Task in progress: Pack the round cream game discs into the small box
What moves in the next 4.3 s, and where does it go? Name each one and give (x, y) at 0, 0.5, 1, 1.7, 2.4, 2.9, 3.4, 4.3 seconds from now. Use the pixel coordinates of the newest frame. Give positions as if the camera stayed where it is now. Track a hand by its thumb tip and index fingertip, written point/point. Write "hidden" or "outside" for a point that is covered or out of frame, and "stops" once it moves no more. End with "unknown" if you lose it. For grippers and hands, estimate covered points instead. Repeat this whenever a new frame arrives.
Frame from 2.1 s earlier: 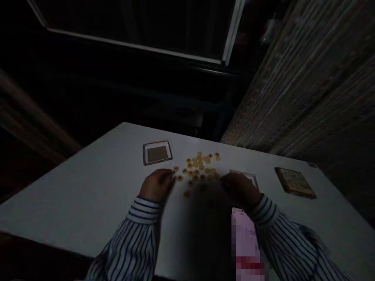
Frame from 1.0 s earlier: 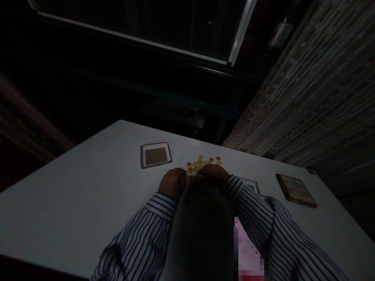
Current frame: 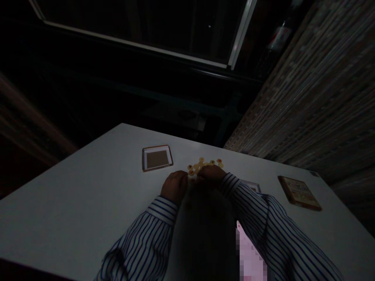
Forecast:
cream disc with red character: hidden (201, 173) (211, 178) (232, 184) (251, 185) stops
left hand: (185, 177)/(188, 175) (189, 177)/(190, 173) (205, 181)/(205, 175) (232, 186)/(229, 181) (257, 191)/(250, 183) (255, 190)/(249, 185) stops
right hand: (200, 180)/(200, 178) (202, 176)/(201, 173) (211, 181)/(209, 174) (234, 190)/(229, 182) (255, 190)/(248, 185) (255, 193)/(250, 188) stops

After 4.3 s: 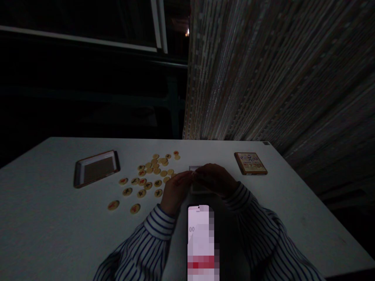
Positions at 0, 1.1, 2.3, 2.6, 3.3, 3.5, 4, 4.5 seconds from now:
left hand: (193, 176)/(195, 173) (192, 178)/(194, 176) (190, 187)/(193, 181) stops
right hand: (196, 179)/(196, 177) (198, 182)/(196, 178) (212, 186)/(208, 184) (211, 188)/(208, 188) (212, 187)/(210, 188) stops

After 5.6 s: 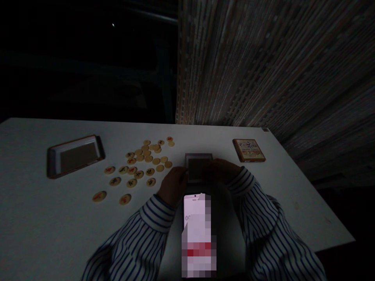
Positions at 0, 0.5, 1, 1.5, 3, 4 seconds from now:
left hand: (187, 175)/(189, 170) (186, 175)/(188, 169) (186, 175)/(188, 170) (186, 175)/(188, 169) (187, 189)/(189, 181) (174, 186)/(176, 178)
right hand: (208, 176)/(207, 179) (210, 174)/(209, 179) (212, 173)/(211, 177) (211, 174)/(210, 177) (218, 182)/(214, 175) (219, 179)/(218, 174)

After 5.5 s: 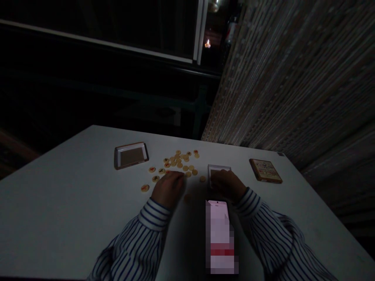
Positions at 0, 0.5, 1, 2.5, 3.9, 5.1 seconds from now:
round cream game disc: (202, 179) (203, 178) (203, 177) (191, 174) hidden hidden
cream disc with dark character: (187, 198) hidden hidden hidden hidden (181, 187)
left hand: (182, 179)/(185, 176) (186, 180)/(190, 177) (190, 181)/(193, 178) (191, 178)/(191, 175) (189, 203)/(190, 198) (177, 188)/(182, 186)
right hand: (214, 184)/(213, 183) (203, 179)/(204, 178) (202, 179)/(200, 176) (195, 181)/(190, 175) (197, 183)/(199, 181) (191, 188)/(188, 182)

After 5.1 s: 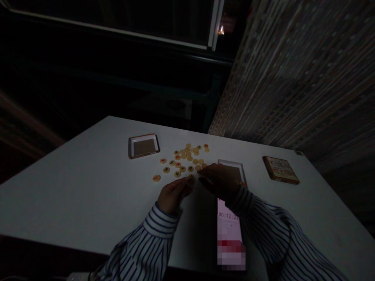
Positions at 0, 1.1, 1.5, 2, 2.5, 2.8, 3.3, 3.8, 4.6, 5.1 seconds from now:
cream disc with dark character: (191, 179) (188, 186) stops
left hand: (188, 180)/(192, 178) (162, 173)/(162, 171) (169, 164)/(169, 161) (184, 160)/(188, 157) (183, 162)/(186, 160) (187, 164)/(189, 160) (193, 166)/(195, 162) (192, 166)/(193, 161) (186, 162)/(186, 161) (186, 163)/(184, 163)
right hand: (201, 181)/(198, 175) (189, 189)/(190, 189) (194, 184)/(193, 180) (205, 168)/(204, 167) (197, 168)/(199, 168) (199, 166)/(197, 163) (195, 162)/(195, 162) (194, 162)/(194, 163) (203, 164)/(201, 163) (204, 163)/(202, 162)

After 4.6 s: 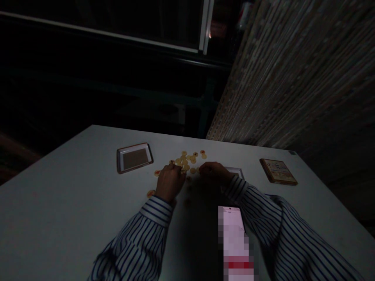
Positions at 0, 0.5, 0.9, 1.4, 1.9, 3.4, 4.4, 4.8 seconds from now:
cream disc with red character: (193, 170) (193, 170) (193, 170) (192, 170) (190, 164) (194, 169) (230, 176) (231, 173)
left hand: (183, 173)/(183, 171) (184, 173)/(181, 173) (184, 172)/(182, 171) (182, 172)/(183, 170) (189, 171)/(189, 164) (195, 173)/(194, 166) (231, 181)/(230, 175) (232, 178)/(229, 172)
right hand: (202, 173)/(200, 172) (203, 171)/(200, 170) (197, 173)/(194, 169) (193, 172)/(192, 169) (192, 166)/(191, 167) (217, 160)/(213, 161) (233, 178)/(231, 176) (237, 176)/(231, 173)

